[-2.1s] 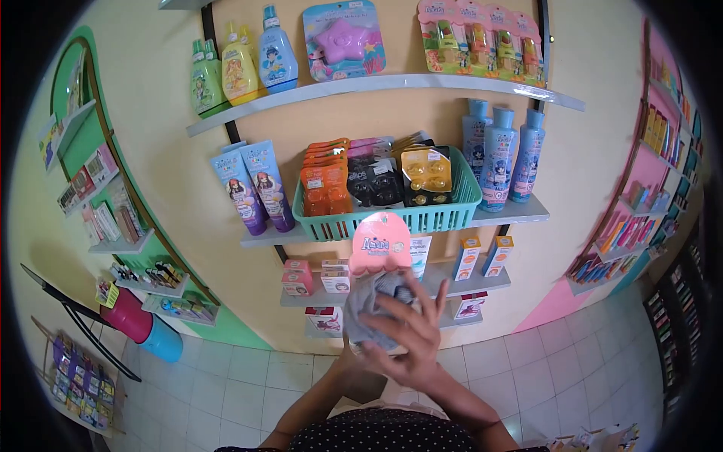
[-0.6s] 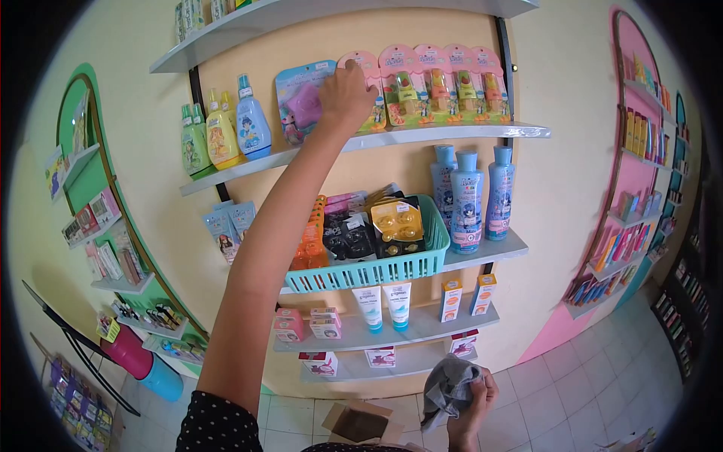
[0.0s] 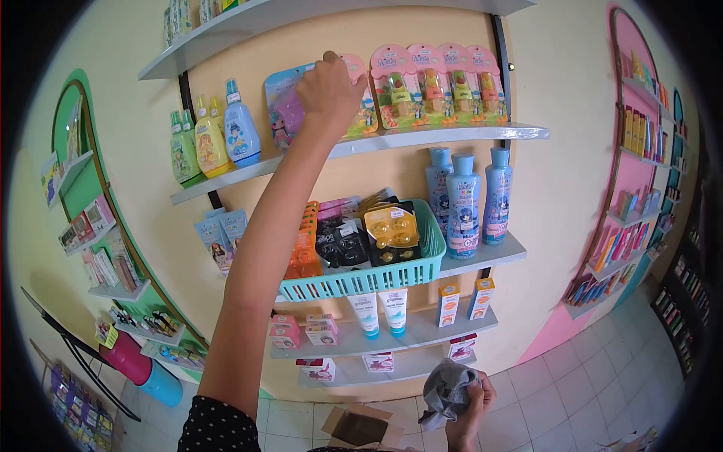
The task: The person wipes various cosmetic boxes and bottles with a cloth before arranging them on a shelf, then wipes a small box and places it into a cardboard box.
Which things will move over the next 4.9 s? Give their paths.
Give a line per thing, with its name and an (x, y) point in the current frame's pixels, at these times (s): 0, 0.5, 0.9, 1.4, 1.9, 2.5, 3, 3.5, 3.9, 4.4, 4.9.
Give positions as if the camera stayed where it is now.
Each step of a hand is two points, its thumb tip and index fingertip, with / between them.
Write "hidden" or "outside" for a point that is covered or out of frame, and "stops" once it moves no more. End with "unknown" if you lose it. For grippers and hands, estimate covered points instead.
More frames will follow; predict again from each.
grey cloth: (446, 391) (451, 396) (449, 400) (489, 345) (440, 308) (461, 372) (487, 382) (484, 380) (487, 378) stops
pink carded pack with red lip balm: (355, 96) (334, 91) stops
pink carded pack with green lip balm: (395, 87) (395, 83) (396, 66) (433, 256) (404, 286) (385, 68) (393, 86) (387, 89) (387, 89) (381, 89) (376, 83)
left hand: (368, 77)/(334, 69) (413, 84)/(387, 83) (407, 75)/(387, 79) (429, 295)/(409, 281) (400, 327)/(375, 315) (398, 78)/(377, 90) (407, 90)/(388, 93) (412, 92)/(386, 90) (407, 90)/(386, 90) (414, 89)/(382, 88) (443, 100)/(432, 65)
right hand: (470, 383)/(463, 376) (472, 388)/(469, 375) (473, 390)/(466, 380) (486, 364)/(506, 337) (443, 317)/(433, 296) (478, 369)/(478, 347) (506, 382)/(510, 358) (505, 379)/(506, 357) (507, 378)/(509, 357) stops

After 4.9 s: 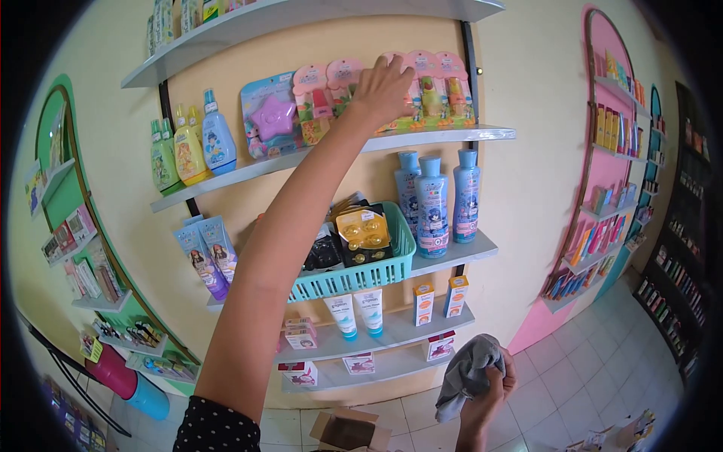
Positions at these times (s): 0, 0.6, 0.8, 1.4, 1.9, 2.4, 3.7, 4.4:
grey cloth: (468, 372) (469, 375) (470, 374) (302, 377) (207, 436) outside (521, 318) hidden
pink carded pack with orange lip balm: (395, 90) (403, 69) (390, 42) (323, 378) (234, 424) (231, 436) (397, 89) (404, 68)
left hand: (411, 106)/(400, 72) (411, 103)/(407, 61) (414, 84)/(379, 29) (295, 400)/(324, 374) (210, 435)/(224, 418) (222, 440)/(251, 408) (395, 117)/(388, 73) (428, 110)/(428, 65)
right hand: (488, 371)/(488, 351) (489, 372)/(490, 354) (496, 371)/(493, 353) (309, 388)/(296, 369) (219, 445)/(199, 430) outside/(252, 446) (527, 315)/(534, 295) unknown

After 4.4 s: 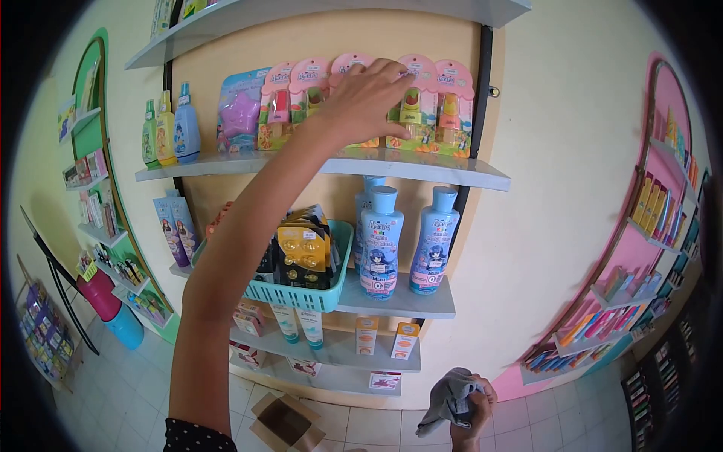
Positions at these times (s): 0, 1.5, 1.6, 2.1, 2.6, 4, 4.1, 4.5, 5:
grey cloth: hidden (486, 374) (490, 374) (496, 376) (493, 377) (501, 384) (506, 384) (510, 382) (513, 375)
pink carded pack with avocado lip balm: (413, 104) (452, 106) (423, 84) (397, 102) (391, 98) stops
pink carded pack with yellow-orange lip balm: (453, 108) (453, 108) (453, 108) (453, 108) (453, 108) (477, 87) (461, 93) (447, 109) (445, 105)
left hand: (400, 129)/(411, 73) (444, 163)/(462, 84) (420, 121)/(436, 58) (390, 134)/(405, 84) (417, 128)/(428, 72) (473, 127)/(496, 70) (453, 124)/(474, 77) (443, 144)/(458, 98) (480, 195)/(492, 102)

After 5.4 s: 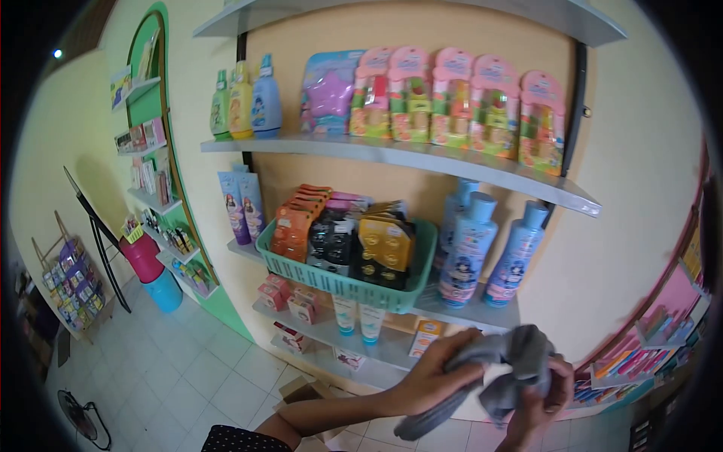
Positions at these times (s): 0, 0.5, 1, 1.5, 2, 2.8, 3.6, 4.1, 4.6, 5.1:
grey cloth: (503, 371) (408, 370) (540, 182) (317, 132) (422, 158) (498, 188) (536, 205) (483, 333) (512, 197) (488, 277)
left hand: (485, 363)/(485, 350) (296, 388)/(315, 328) (215, 265)/(217, 252) (212, 265)/(216, 255) (213, 267)/(217, 257) (237, 283)/(239, 271) (253, 310)/(258, 298) (255, 319)/(262, 310) (54, 285)/(63, 195) unknown
right hand: (524, 386)/(548, 354) (430, 349)/(460, 333) (551, 173)/(544, 159) (306, 140)/(317, 124) (434, 155)/(408, 134) (514, 178)/(487, 147) (556, 180)/(547, 167) (495, 336)/(493, 317) (536, 183)/(519, 157) unknown

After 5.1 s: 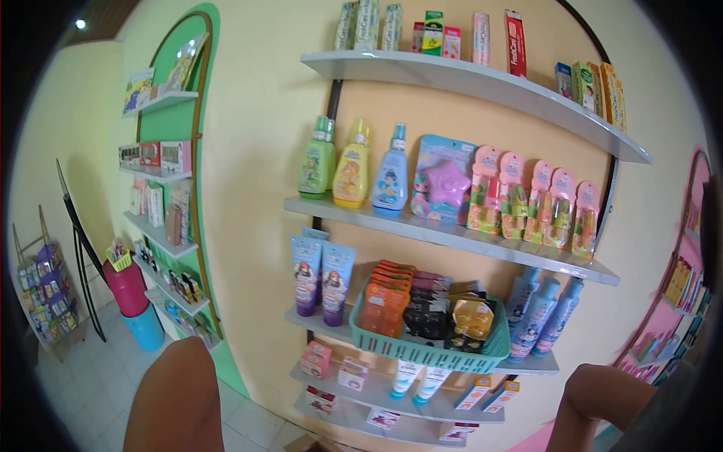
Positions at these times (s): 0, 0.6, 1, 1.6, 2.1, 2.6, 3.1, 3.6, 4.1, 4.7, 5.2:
grey cloth: (585, 334) (577, 418) (529, 434) (425, 377) (404, 368) (400, 349) (390, 345) (384, 364) (382, 382) (416, 410) (460, 428)
slim green FreshCare box: (367, 25) (367, 25) (366, 12) (377, 338) (379, 357) (385, 339) (371, 354) (377, 351) (366, 345) (428, 364) (467, 397)

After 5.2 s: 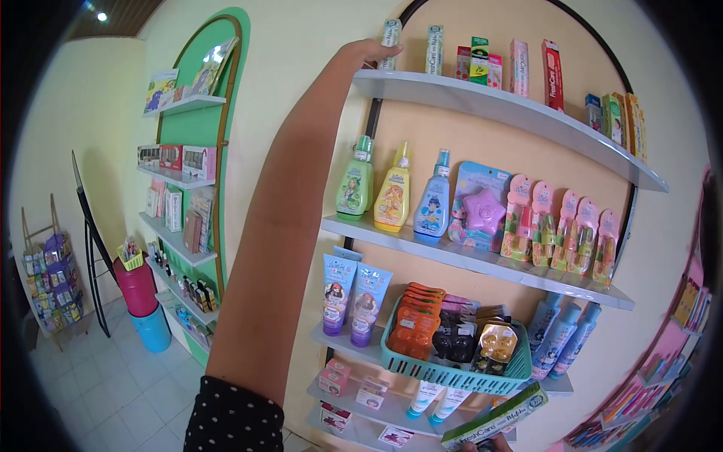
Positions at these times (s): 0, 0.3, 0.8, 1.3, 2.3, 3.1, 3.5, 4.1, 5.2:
grey cloth: (486, 446) (486, 448) (452, 419) (448, 400) (520, 234) (433, 66) (430, 84) (458, 413) (478, 354)
slim green FreshCare box: (495, 417) (498, 419) (440, 354) (403, 363) (371, 372) (294, 361) (308, 350) (400, 380) (380, 395)
slim green FreshCare box: (390, 44) (384, 39) (402, 343) (383, 360) (349, 371) (273, 360) (281, 348) (380, 377) (360, 390)
slim green FreshCare box: (434, 50) (434, 50) (434, 50) (434, 50) (434, 50) (398, 63) (366, 78) (425, 383) (406, 405)
left hand: (407, 51)/(386, 63) (396, 49)/(373, 50) (411, 373)/(411, 339) (400, 383)/(403, 365) (373, 393)/(375, 367) (297, 379)/(300, 369) (316, 372)/(319, 351) (427, 409)/(415, 380) (402, 430)/(389, 392)
right hand: (466, 443)/(475, 435) (469, 445)/(476, 438) (430, 397)/(441, 385) (437, 386)/(454, 360) (479, 143)/(506, 131) (425, 50)/(437, 38) (345, 51)/(382, 53) (419, 382)/(434, 375) (496, 317)/(490, 296)

